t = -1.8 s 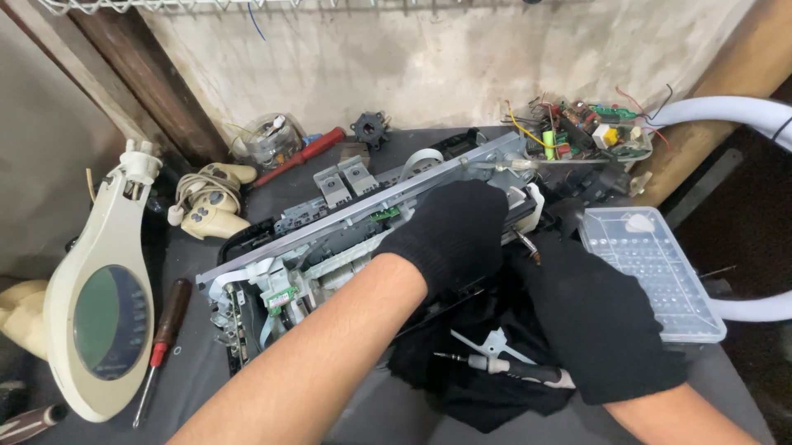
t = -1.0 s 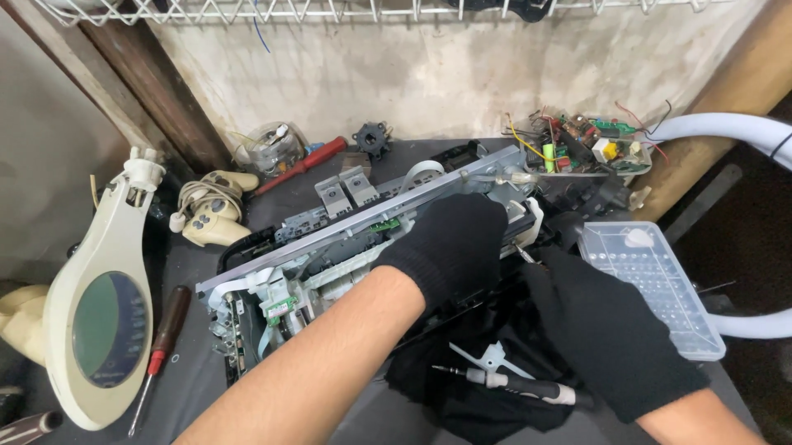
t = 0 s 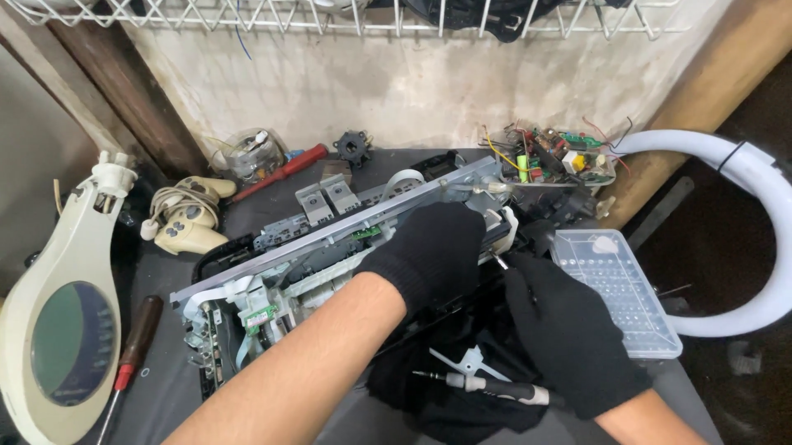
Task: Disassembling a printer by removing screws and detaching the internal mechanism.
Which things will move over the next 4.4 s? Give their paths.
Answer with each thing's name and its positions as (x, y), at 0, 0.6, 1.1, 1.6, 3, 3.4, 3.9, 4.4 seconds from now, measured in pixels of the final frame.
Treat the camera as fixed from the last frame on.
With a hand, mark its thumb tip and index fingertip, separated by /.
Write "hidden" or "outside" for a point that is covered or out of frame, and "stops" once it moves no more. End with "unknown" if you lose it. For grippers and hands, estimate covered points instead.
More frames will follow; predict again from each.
stubby amber-handled screwdriver: (505, 267) (514, 286) (509, 304) (494, 318) (494, 312) (506, 297) (509, 284) (511, 283)
left hand: (470, 261)/(468, 245) (475, 263)/(468, 247) (500, 262)/(470, 245) (474, 262)/(468, 246) (465, 256)/(465, 248) (489, 266)/(466, 250) (475, 260)/(466, 244) (474, 262)/(467, 244)
right hand: (512, 278)/(504, 262) (499, 288)/(497, 255) (498, 312)/(508, 309) (492, 262)/(491, 249) (487, 318)/(504, 307) (500, 310)/(518, 316) (502, 300)/(503, 280) (501, 299)/(512, 289)

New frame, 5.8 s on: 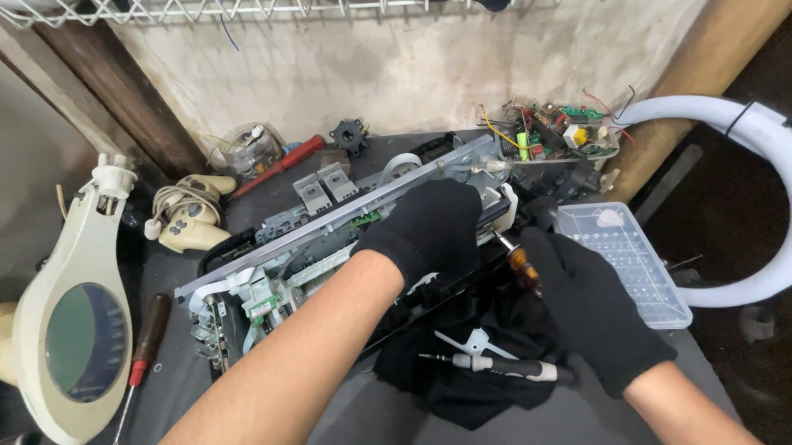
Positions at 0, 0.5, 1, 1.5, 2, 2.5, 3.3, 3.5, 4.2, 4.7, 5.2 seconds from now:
left hand: (456, 245)/(461, 228) (462, 249)/(461, 230) (451, 259)/(458, 241) (481, 246)/(470, 228) (495, 247)/(473, 230) (478, 242)/(474, 226) (483, 242)/(473, 228) (483, 243)/(473, 225) (482, 240)/(474, 230) (477, 239)/(475, 226) (476, 245)/(470, 230)
right hand: (529, 236)/(519, 257) (499, 269)/(518, 236) (498, 270)/(512, 257) (503, 272)/(500, 249) (510, 266)/(508, 254) (514, 264)/(501, 251) (505, 284)/(511, 241) (505, 275)/(504, 250) (505, 268)/(502, 244) (509, 276)/(499, 242) (501, 258)/(498, 234)

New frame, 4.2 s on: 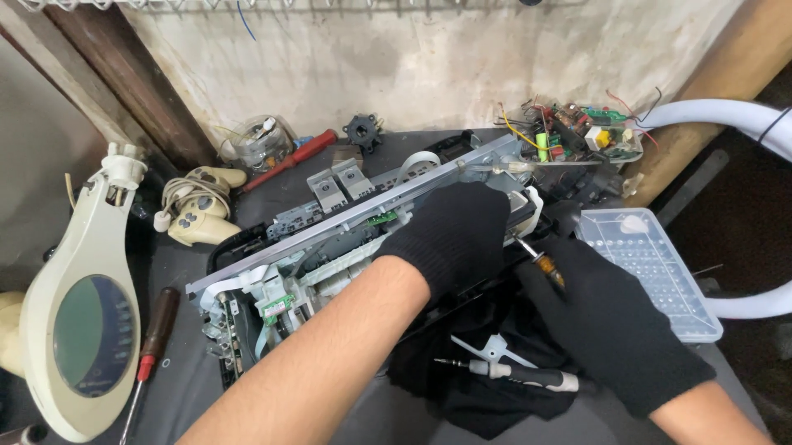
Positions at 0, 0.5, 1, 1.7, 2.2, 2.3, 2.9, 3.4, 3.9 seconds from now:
stubby amber-handled screwdriver: (544, 263) (545, 266) (550, 259) (546, 256) (540, 254) (542, 253) (533, 252) (529, 255) hidden
left hand: (503, 239)/(494, 229) (498, 238)/(495, 224) (496, 244)/(490, 229) (498, 239)/(491, 228) (505, 256)/(493, 206) (505, 251)/(490, 202) (509, 247)/(487, 218) (512, 247)/(487, 218) (507, 249)/(488, 211)
right hand: (527, 270)/(523, 244) (530, 278)/(521, 242) (525, 260)/(520, 234) (520, 241)/(514, 240) (513, 236)/(521, 233) (516, 235)/(521, 228) (509, 223)/(514, 220) (513, 239)/(518, 230) (517, 229)/(519, 224)

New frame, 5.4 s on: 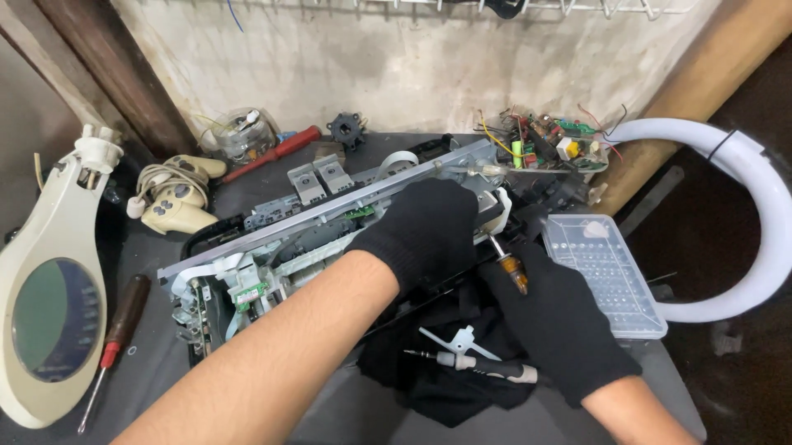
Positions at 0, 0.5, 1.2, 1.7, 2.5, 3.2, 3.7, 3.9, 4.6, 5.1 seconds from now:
stubby amber-handled screwdriver: (511, 266) (505, 267) (505, 266) (506, 265) (494, 252) (507, 261) (508, 261) (502, 254) (499, 270) (494, 298)
right hand: (491, 269)/(504, 266) (488, 271)/(492, 253) (489, 270)/(503, 270) (490, 270)/(500, 265) (504, 258)/(492, 273) (491, 264)/(490, 251) (479, 269)/(490, 251) (513, 263)/(518, 226) (483, 278)/(491, 264) (479, 235)/(492, 228)

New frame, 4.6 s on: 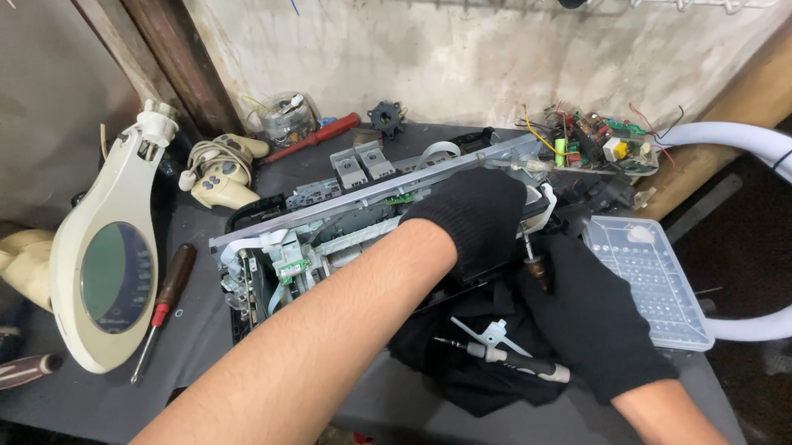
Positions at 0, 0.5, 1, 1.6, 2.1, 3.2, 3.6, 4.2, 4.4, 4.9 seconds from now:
stubby amber-handled screwdriver: (536, 267) (528, 293) stops
black and white printer tray mechanism: (536, 213) (534, 210) (534, 209) (524, 217) (531, 199) (503, 232) (497, 234) (492, 234) stops
small white plastic bracket: hidden hidden hidden (521, 194) (521, 194) (523, 202) (525, 204) (516, 201) (516, 203) (511, 180)
left hand: (507, 239)/(499, 219) (509, 246)/(494, 222) (517, 249)/(494, 222) (533, 237)/(500, 231) (524, 195)/(532, 214) (496, 205)/(493, 216) (520, 191)/(518, 187) (505, 182)/(523, 188) (500, 184)/(531, 181) (494, 174)/(506, 176)
right hand: (522, 272)/(530, 259) (521, 228)/(534, 223) (528, 229)/(535, 229) (593, 239)/(594, 234) (558, 269)/(575, 262) (539, 225)/(525, 180) (538, 234)/(531, 188) (530, 232)/(531, 189) (533, 233)/(531, 188) (529, 235)/(531, 180)

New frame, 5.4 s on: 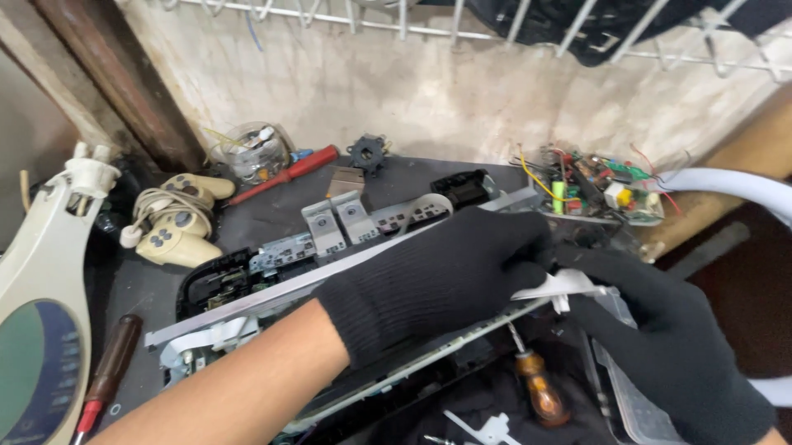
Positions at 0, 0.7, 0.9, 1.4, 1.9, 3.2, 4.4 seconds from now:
black and white printer tray mechanism: (505, 315) (542, 308) (552, 306) (539, 304) (525, 312) (496, 320) (488, 325)
small white plastic bracket: (559, 287) (650, 305) (646, 312) (663, 310) (654, 318) stops
left hand: (537, 271)/(524, 278) (535, 352)/(602, 287) (558, 334)/(586, 288) (544, 336)/(544, 311) (517, 339)/(513, 337) (406, 363)/(420, 349) (405, 377)/(424, 363)
right hand: (575, 301)/(568, 261) (668, 318)/(666, 300) (660, 334)/(667, 326) (655, 320)/(689, 327) (550, 339)/(538, 316) (461, 368)/(457, 365) (455, 376)/(448, 366)

